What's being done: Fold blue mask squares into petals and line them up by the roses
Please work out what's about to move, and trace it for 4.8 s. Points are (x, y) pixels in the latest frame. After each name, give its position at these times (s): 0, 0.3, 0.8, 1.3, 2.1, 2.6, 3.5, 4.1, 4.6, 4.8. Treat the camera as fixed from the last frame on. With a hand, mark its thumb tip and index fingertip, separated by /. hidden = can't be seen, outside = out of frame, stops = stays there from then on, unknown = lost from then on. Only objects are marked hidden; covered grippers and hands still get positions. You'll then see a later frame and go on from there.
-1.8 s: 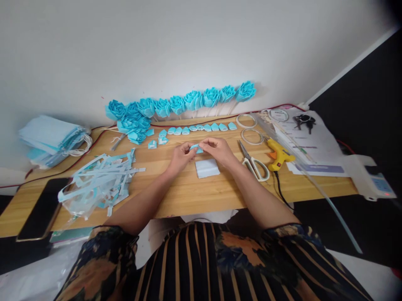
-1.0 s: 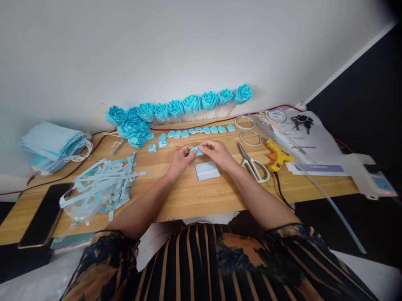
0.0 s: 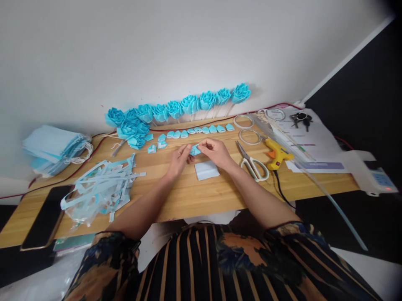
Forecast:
folded blue mask square: (195, 150) (195, 150) (195, 149) (197, 150) (195, 151) (201, 154) (208, 163) (209, 166) (206, 161) (205, 160)
thin white tape roll: (249, 137) (249, 137) (249, 137) (249, 137) (251, 136) (220, 151) (215, 153) (211, 148) (208, 146) (207, 145)
left hand: (193, 145)/(193, 154) (197, 151)/(194, 153) (197, 149)/(194, 153) (199, 151)/(194, 154) (197, 151)/(193, 154) (201, 154)/(201, 157) (211, 167)/(209, 166) (210, 168)/(212, 167) (207, 162)/(207, 163) (206, 162)/(206, 163)
right hand: (198, 147)/(198, 148) (198, 147)/(198, 148) (199, 145)/(199, 149) (202, 142)/(204, 146) (259, 145)/(257, 145) (234, 153)/(231, 155) (227, 154)/(219, 149) (230, 154)/(224, 154) (242, 153)/(235, 153) (248, 167)/(249, 163)

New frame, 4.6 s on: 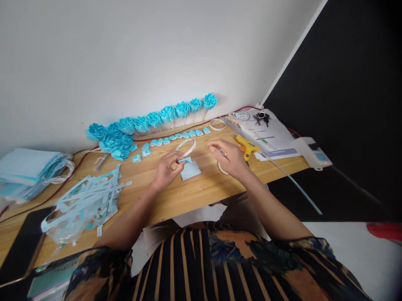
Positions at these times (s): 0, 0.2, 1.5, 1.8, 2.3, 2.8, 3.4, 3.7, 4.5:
folded blue mask square: (185, 161) (184, 160) (175, 154) (176, 154) (180, 160) (183, 165) stops
thin white tape roll: (186, 148) (186, 147) (186, 149) (187, 149) (192, 154) (193, 156) stops
white-handled scissors: (223, 162) (224, 159) (210, 188) (209, 190) (210, 181) (214, 177) (218, 177) (218, 176) (204, 184)
left hand: (186, 161)/(186, 163) (185, 161)/(186, 162) (175, 154)/(176, 157) (176, 155)/(176, 158) (180, 161)/(181, 164) (183, 166)/(183, 168) (183, 166)/(183, 169) (183, 166)/(184, 168) (186, 166)/(184, 168)
right hand: (212, 150)/(208, 150) (224, 162)/(224, 159) (220, 191)/(198, 183) (233, 191)/(194, 187) (222, 169)/(195, 178) (222, 162)/(200, 173) (221, 160)/(204, 173) (220, 163)/(204, 174) (218, 180)/(191, 186)

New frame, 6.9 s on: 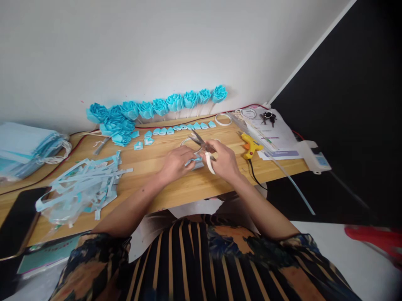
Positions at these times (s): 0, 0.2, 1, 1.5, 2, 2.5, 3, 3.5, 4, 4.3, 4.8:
folded blue mask square: (194, 160) (194, 160) (194, 163) (195, 160) (195, 158) (188, 150) (190, 154) (194, 159) (194, 158) (194, 158) (199, 146)
thin white tape roll: (191, 146) (191, 146) (190, 149) (191, 148) (196, 145) (193, 140) (198, 142) (203, 149) (203, 148) (203, 147) (199, 135)
white-handled scissors: (205, 150) (203, 150) (204, 152) (205, 150) (220, 145) (226, 165) (220, 171) (215, 165) (216, 164) (217, 166) (251, 169)
left hand: (195, 160)/(197, 159) (195, 160)/(198, 159) (197, 162)/(199, 162) (194, 160)/(196, 161) (194, 157)/(194, 160) (190, 151)/(188, 153) (191, 155)/(192, 156) (198, 161)/(195, 163) (198, 161)/(195, 162) (198, 161)/(195, 162) (200, 147)/(199, 147)
right hand: (204, 153)/(202, 143) (203, 154)/(199, 145) (204, 157)/(198, 147) (206, 156)/(201, 145) (208, 151)/(210, 140) (233, 163)/(211, 166) (225, 168)/(205, 173) (223, 161)/(202, 169) (222, 157)/(203, 167) (218, 158)/(203, 170) (250, 162)/(237, 161)

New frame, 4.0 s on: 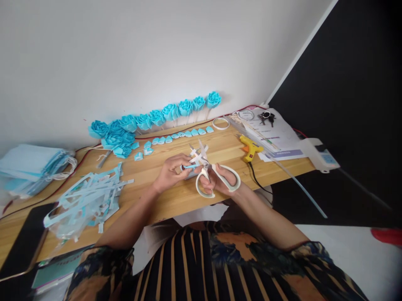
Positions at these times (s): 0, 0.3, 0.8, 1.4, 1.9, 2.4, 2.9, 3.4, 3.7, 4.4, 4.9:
folded blue mask square: (190, 166) (190, 166) (195, 153) (201, 135) (183, 152) (184, 152) (184, 153) (186, 155) (186, 157) (183, 152) (182, 151)
thin white tape roll: (199, 155) (199, 154) (196, 142) (214, 142) stops
white-handled scissors: (212, 171) (215, 173) (262, 171) (257, 172) (221, 161) (218, 164) stops
left hand: (193, 169)/(191, 171) (194, 169)/(191, 170) (196, 154)/(195, 154) (201, 137)/(199, 140) (184, 152)/(182, 157) (184, 152)/(182, 158) (185, 153)/(182, 158) (187, 155)/(184, 160) (189, 157)/(184, 161) (184, 151)/(181, 157) (184, 151)/(181, 157)
right hand: (216, 164)/(198, 175) (212, 166)/(199, 177) (246, 167)/(234, 166) (247, 176)/(236, 177) (228, 160)/(232, 169) (218, 156)/(215, 155) (217, 153)/(215, 156) (215, 151)/(213, 151) (199, 156)/(193, 154) (195, 153)/(195, 144) (192, 157)/(187, 157)

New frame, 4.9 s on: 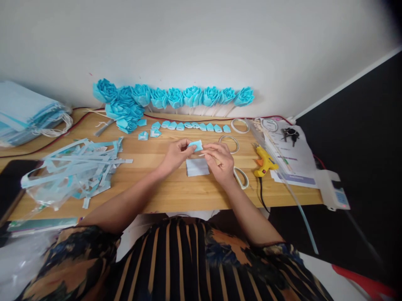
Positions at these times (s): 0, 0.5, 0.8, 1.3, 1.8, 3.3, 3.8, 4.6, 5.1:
folded blue mask square: (196, 145) (196, 146) (195, 146) (196, 146) (197, 145) (199, 155) (198, 154) (201, 156) (201, 150)
left hand: (198, 146)/(192, 151) (197, 146)/(192, 151) (197, 146)/(192, 151) (196, 148)/(193, 152) (201, 147)/(195, 150) (201, 155)/(195, 157) (200, 152)/(195, 155) (202, 153)/(198, 158) (204, 154)/(198, 155)
right hand: (206, 155)/(200, 153) (205, 156)/(198, 151) (205, 156)/(198, 151) (208, 154)/(199, 149) (209, 153)/(201, 148) (207, 156)/(199, 152) (205, 157)/(196, 152) (205, 156)/(203, 142) (205, 155)/(202, 141)

